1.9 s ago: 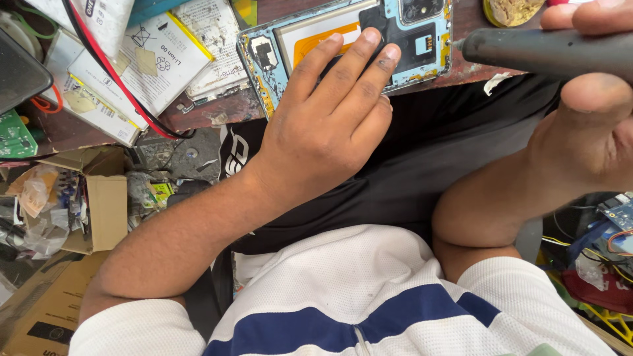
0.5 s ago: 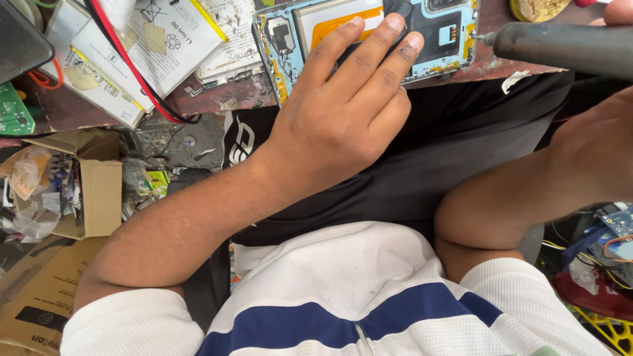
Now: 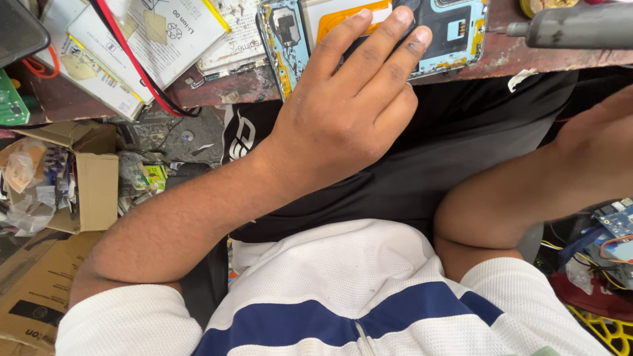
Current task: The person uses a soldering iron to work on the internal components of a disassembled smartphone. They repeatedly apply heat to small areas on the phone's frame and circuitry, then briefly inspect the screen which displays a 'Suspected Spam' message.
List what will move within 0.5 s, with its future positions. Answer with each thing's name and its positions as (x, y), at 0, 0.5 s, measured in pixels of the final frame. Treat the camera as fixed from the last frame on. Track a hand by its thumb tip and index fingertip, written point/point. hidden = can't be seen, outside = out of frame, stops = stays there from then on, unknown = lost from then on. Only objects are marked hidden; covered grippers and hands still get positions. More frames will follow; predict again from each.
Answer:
grey pen-shaped electric screwdriver: (605, 44) (571, 61)
opened light blue smartphone: (372, 34) (336, 23)
left hand: (387, 93)/(381, 99) (411, 122)/(410, 93)

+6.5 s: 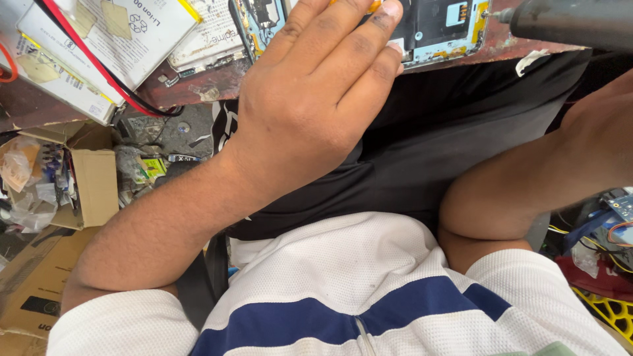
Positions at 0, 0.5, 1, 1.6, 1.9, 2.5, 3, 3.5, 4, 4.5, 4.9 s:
grey pen-shaped electric screwdriver: hidden hidden (569, 65) (534, 64) outside outside outside outside outside outside outside
opened light blue smartphone: (361, 22) (361, 21) (365, 20) (355, 27) (361, 33) (372, 99) (403, 172) (387, 135) (377, 99) stops
left hand: (367, 74)/(378, 47) (371, 76)/(380, 49) (381, 68)/(385, 45) (353, 79)/(354, 64) (386, 114)/(390, 90) (420, 228)/(426, 217) (491, 306)/(491, 313) (468, 237)/(463, 240) (458, 179)/(438, 168) (472, 170)/(468, 159) (451, 143)/(459, 137)

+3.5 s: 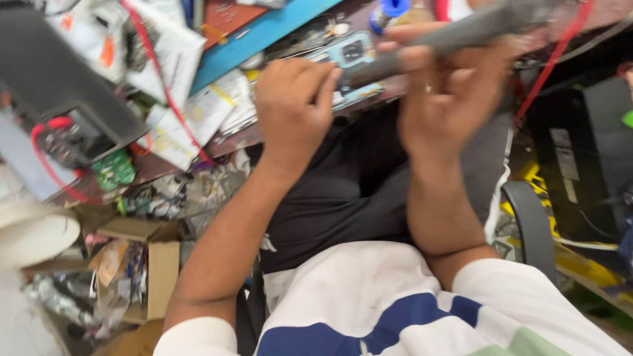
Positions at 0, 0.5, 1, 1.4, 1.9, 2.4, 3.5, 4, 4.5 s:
grey pen-shaped electric screwdriver: (445, 42) (437, 18) (428, 9) (425, 11) (404, 21) (396, 31) (414, 51) (453, 22) (430, 36)
opened light blue smartphone: (321, 77) (315, 65) (315, 65) (315, 65) (315, 65) (315, 65) (304, 65) stops
left hand: (336, 73)/(329, 69) (327, 54)/(316, 50) (332, 49)/(324, 42) (322, 44)/(320, 37) (326, 48)/(317, 46) (323, 52)/(314, 52) (310, 53)/(308, 53) (309, 50)/(301, 50) (311, 47)/(305, 41)
right hand: (412, 48)/(477, 9) (450, 13)/outside (458, 8)/outside (455, 11)/outside (428, 24)/outside (411, 55)/(413, 27) (438, 63)/(430, 35) (501, 28)/(487, 55) (464, 41)/(448, 31)

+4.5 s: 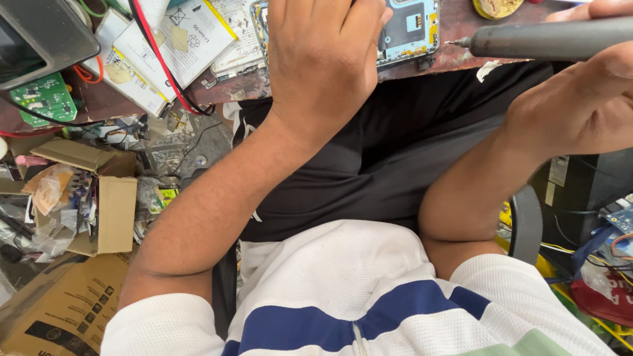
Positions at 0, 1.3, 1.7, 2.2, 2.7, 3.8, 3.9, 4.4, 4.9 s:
grey pen-shaped electric screwdriver: (559, 41) (515, 54) (500, 62) (489, 68) (486, 73) (510, 38) (505, 37) (474, 21) (537, 2)
opened light blue smartphone: (348, 26) (350, 26) (346, 30) (343, 39) (342, 45) (345, 50) (345, 50) (342, 59) (336, 59)
left hand: (381, 13)/(379, 2) (384, 10)/(375, 9) (377, 20)/(366, 21) (367, 30)/(366, 27) (367, 36)/(364, 34) (395, 63)/(359, 61) (396, 61)/(360, 59) (397, 65)/(360, 68) (316, 107)/(249, 30)
right hand: (627, 71)/(582, 39) (478, 86)/(558, 20) (430, 83)/(515, 24) (414, 85)/(475, 30) (407, 87)/(461, 42) (559, 65)/(553, 29) (555, 64)/(552, 26) (570, 21)/(532, 22) (600, 6)/outside

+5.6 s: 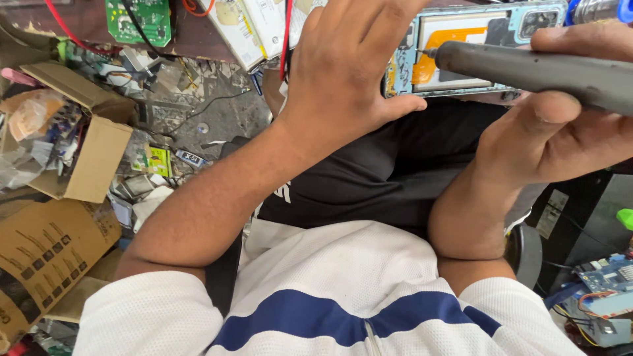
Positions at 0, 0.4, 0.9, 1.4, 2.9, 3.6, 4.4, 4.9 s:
grey pen-shaped electric screwdriver: (544, 74) (504, 78) (499, 59) (499, 73) (526, 61) (507, 62) (506, 41) (499, 38)
opened light blue smartphone: (475, 51) (444, 55) (431, 63) (435, 69) (453, 61) stops
left hand: (416, 107)/outside (400, 110)/outside (390, 116)/(375, 0) (390, 118)/(378, 3) (386, 168)/(379, 166) (351, 48)/(334, 48) (365, 8)/(353, 5) (374, 6)/(354, 10)
right hand: (542, 124)/(611, 54) (476, 106)/(571, 52) (454, 81)/(539, 34) (427, 86)/(518, 47) (555, 73)/(591, 56) (477, 64)/(572, 49) (531, 56)/(586, 41) (528, 55)/(565, 35)

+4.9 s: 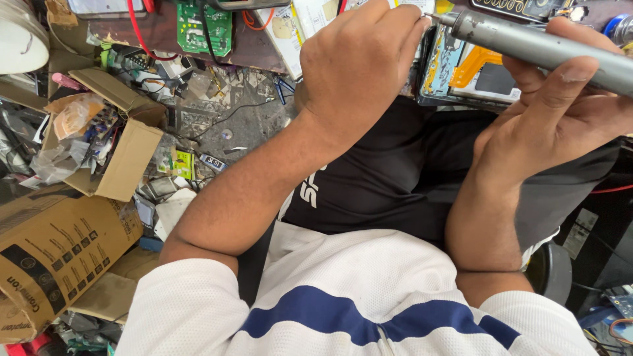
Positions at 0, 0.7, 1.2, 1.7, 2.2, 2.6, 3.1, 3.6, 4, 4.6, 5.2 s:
grey pen-shaped electric screwdriver: (549, 52) (550, 56) (560, 72) (575, 97) (557, 88) (549, 86) (543, 82) (542, 79) (541, 78) (554, 47) (561, 49)
opened light blue smartphone: (500, 71) (500, 71) (500, 71) (507, 73) (510, 67) (509, 64) (507, 63) (509, 58) (505, 59) (513, 60) (513, 60)
left hand: (428, 22)/(408, 25) (428, 26)/(421, 17) (430, 56)/(432, 46) (447, 121)/(444, 11) (453, 110)/(445, 11) (454, 108)/(442, 15) (457, 104)/(440, 21) (458, 104)/(427, 35) (456, 104)/(426, 39) (424, 74)/(386, 36) (445, 42)/(413, 38)
right hand: (580, 68)/(617, 51) (587, 74)/(605, 48) (586, 104)/(573, 58) (615, 136)/(599, 84) (561, 122)/(577, 69) (511, 116)/(547, 59) (519, 111)/(542, 56) (517, 103)/(544, 53) (512, 98)/(574, 44) (551, 81)/(604, 39) (631, 101)/(607, 48)

